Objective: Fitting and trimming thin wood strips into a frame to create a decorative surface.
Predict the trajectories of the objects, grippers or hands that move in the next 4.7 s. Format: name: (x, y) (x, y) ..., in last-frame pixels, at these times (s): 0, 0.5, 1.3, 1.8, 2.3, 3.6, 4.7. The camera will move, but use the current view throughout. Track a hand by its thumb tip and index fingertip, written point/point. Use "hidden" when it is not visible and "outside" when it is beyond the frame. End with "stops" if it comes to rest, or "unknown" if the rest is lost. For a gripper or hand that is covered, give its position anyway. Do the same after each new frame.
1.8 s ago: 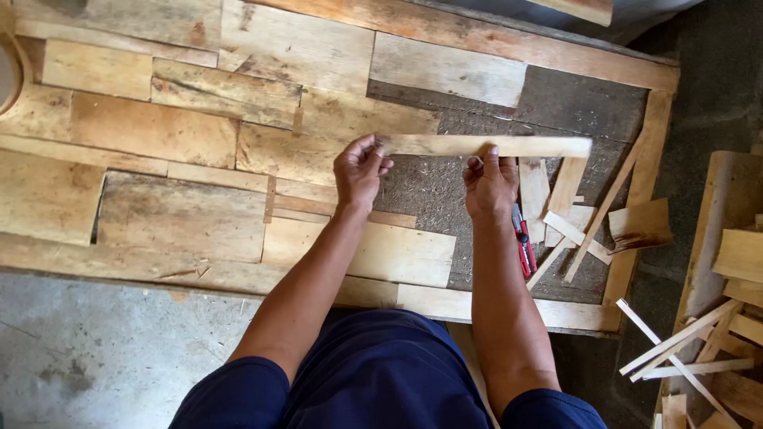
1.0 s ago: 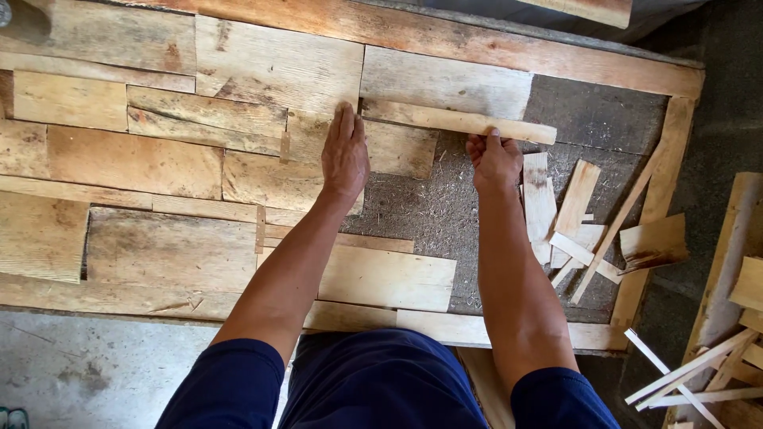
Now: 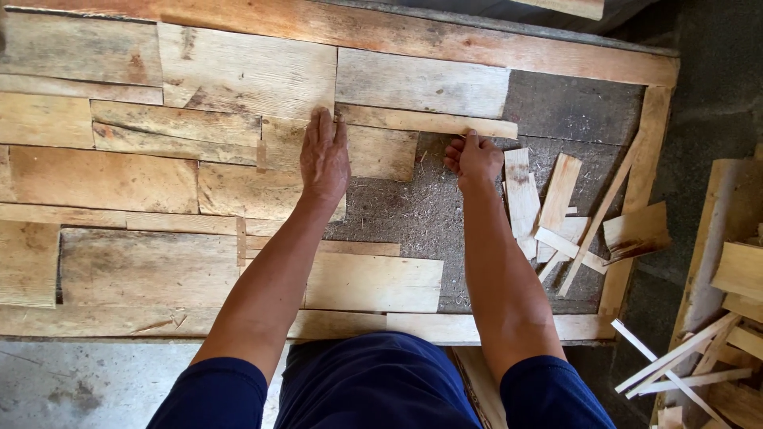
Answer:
red utility knife: (516, 258) (516, 258) (516, 258) (516, 258) (516, 258) (531, 212) (505, 142)
left hand: (331, 142)/(338, 115) (327, 142)/(338, 113) (336, 142)/(336, 114) (338, 142)/(338, 115) (350, 138)/(335, 105) (502, 168)/(507, 126) (478, 156)/(502, 127)
right hand: (474, 129)/(465, 135) (478, 134)/(471, 139) (473, 137)/(469, 138) (471, 139)/(468, 138) (495, 218)/(498, 212) (533, 232)/(535, 216) (499, 175)/(516, 145)

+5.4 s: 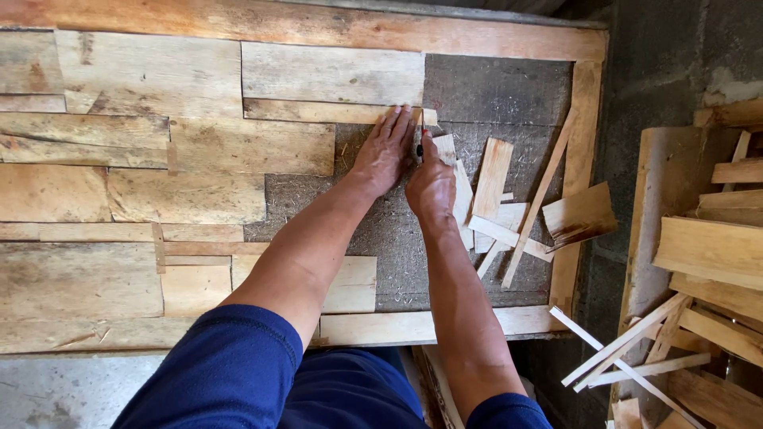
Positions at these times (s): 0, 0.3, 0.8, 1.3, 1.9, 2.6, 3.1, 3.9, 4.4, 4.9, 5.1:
left hand: (404, 150)/(415, 114) (384, 146)/(415, 114) (389, 147)/(414, 115) (389, 150)/(414, 113) (393, 151)/(415, 115) (399, 147)/(417, 112) (389, 144)/(417, 113) stops
right hand: (426, 166)/(431, 134) (429, 177)/(430, 145) (429, 178)/(426, 149) (429, 175)/(437, 148) (431, 160)/(438, 131) (431, 158)/(430, 130) (433, 173)/(430, 147) (430, 158)/(436, 132) stops

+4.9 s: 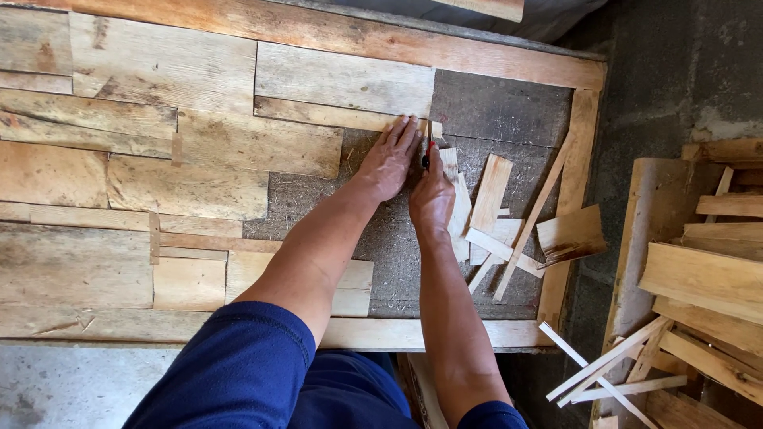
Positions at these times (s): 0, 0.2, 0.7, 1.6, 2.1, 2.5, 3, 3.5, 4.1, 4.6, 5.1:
red utility knife: (427, 150) (427, 150) (427, 150) (418, 167) (426, 237) (433, 231) stops
small wood offcut: hidden hidden hidden hidden hidden (429, 122) (422, 121) (465, 226) (415, 274) (188, 338) (134, 341)
left hand: (392, 160)/(420, 130) (392, 159)/(420, 129) (392, 159)/(420, 129) (387, 152)/(408, 124) (393, 157)/(418, 126) (402, 160)/(416, 125) (400, 162)/(415, 121) (401, 158)/(417, 124) (417, 192)/(409, 170) (181, 332)/(176, 319) (125, 343)/(124, 337)
right hand: (430, 170)/(438, 149) (430, 170)/(438, 149) (429, 169)/(439, 147) (421, 181)/(420, 155) (431, 226)/(444, 241) (429, 124)/(460, 109) (422, 122)/(436, 120) (454, 223)/(463, 227) (418, 276)/(419, 272) (205, 338)/(207, 319) (209, 356)/(213, 337)

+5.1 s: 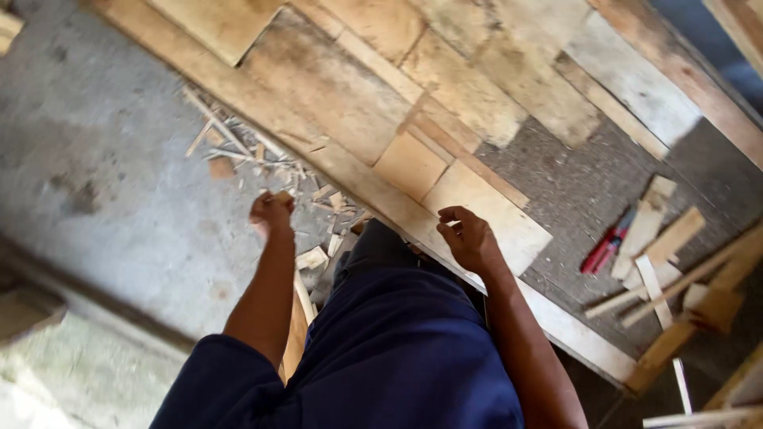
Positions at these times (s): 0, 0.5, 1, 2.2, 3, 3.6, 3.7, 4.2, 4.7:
left hand: (274, 195)/(272, 190) (304, 161)/(274, 166) (412, 175)/(369, 164) (600, 285)/(611, 273) (590, 303)/(624, 297) (608, 309)/(642, 303) (608, 310)/(642, 303) (643, 317)/(681, 309) (757, 374)/outside
right hand: (440, 226)/(442, 214) (545, 238)/(557, 231) (616, 247)/(632, 243) (643, 358)/(646, 352) outside outside outside outside outside

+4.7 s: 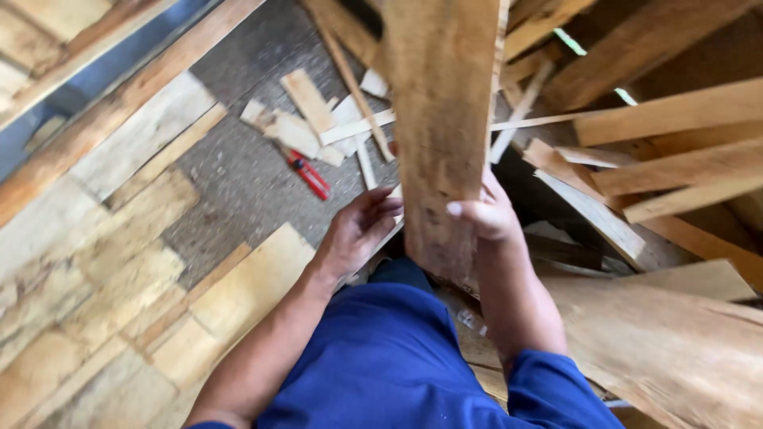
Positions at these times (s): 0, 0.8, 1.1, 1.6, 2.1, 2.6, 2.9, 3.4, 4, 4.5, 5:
wide weathered veneer plank: (444, 107) (138, 229) (117, 256) (83, 384) (151, 411) (165, 412) (168, 406) (169, 423) (155, 419) (132, 416) outside
bunch of long thin stick and short slat: (330, 95) (330, 95) (330, 95) (330, 95) (330, 95) (330, 95) (330, 95) (322, 57) (274, 79) (301, 205) (329, 215)
pale wood scrap with dark stain: (281, 129) (281, 129) (281, 129) (281, 129) (281, 129) (275, 130) (292, 148) stops
left hand: (389, 222)/(388, 194) (251, 265)/(241, 256) (181, 281)/(176, 283) (161, 370)/(155, 378) (176, 413)/(169, 422) (179, 419)/(174, 425) (179, 424)/(174, 428) outside (190, 385)/(177, 393) (155, 415)/(148, 415) outside
right hand: (452, 211)/(426, 134) (300, 233)/(291, 232) (316, 240)/(309, 241) (307, 159)/(308, 149) (271, 158)/(253, 100) (293, 153)/(268, 108) (289, 144)/(283, 96) (314, 89)/(316, 30) (288, 98)/(290, 92) (313, 212)/(305, 199) (340, 216)/(338, 202)

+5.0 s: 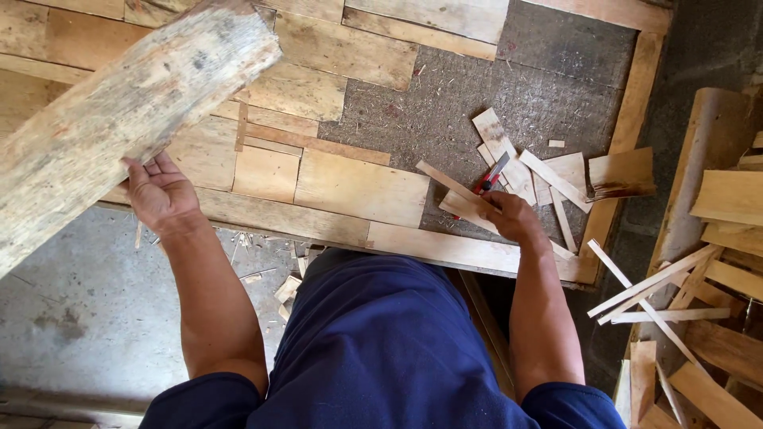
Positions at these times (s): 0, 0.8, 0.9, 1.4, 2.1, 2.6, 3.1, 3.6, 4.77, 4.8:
red utility knife: (491, 176) (491, 176) (467, 181) (472, 173) (456, 169) (450, 219) (447, 226) (451, 196) (543, 200) (548, 199)
wide weathered veneer plank: (119, 122) (105, 143) (111, 142) (83, 132) (284, 123) (308, 166) (306, 162) (318, 118) (383, 153) (386, 151)
bunch of long thin stick and short slat: (467, 200) (519, 148) (506, 184) stops
left hand: (122, 160)/(114, 149) (122, 171)/(107, 164) (130, 166)/(117, 158) (85, 174)/(76, 167) (315, 149)/(310, 149) (327, 188)/(323, 189) (325, 187)/(322, 187) (326, 136)/(326, 139) (217, 171)/(206, 160) (222, 173)/(211, 160)
right hand: (479, 212)/(482, 202) (510, 172)/(534, 165) (472, 182)/(510, 173) (474, 178)/(483, 177) (461, 154)/(478, 141) (456, 204)/(456, 206) (455, 208)/(458, 208) (460, 173)/(465, 173) (549, 179)/(563, 159) (554, 176)/(569, 159)

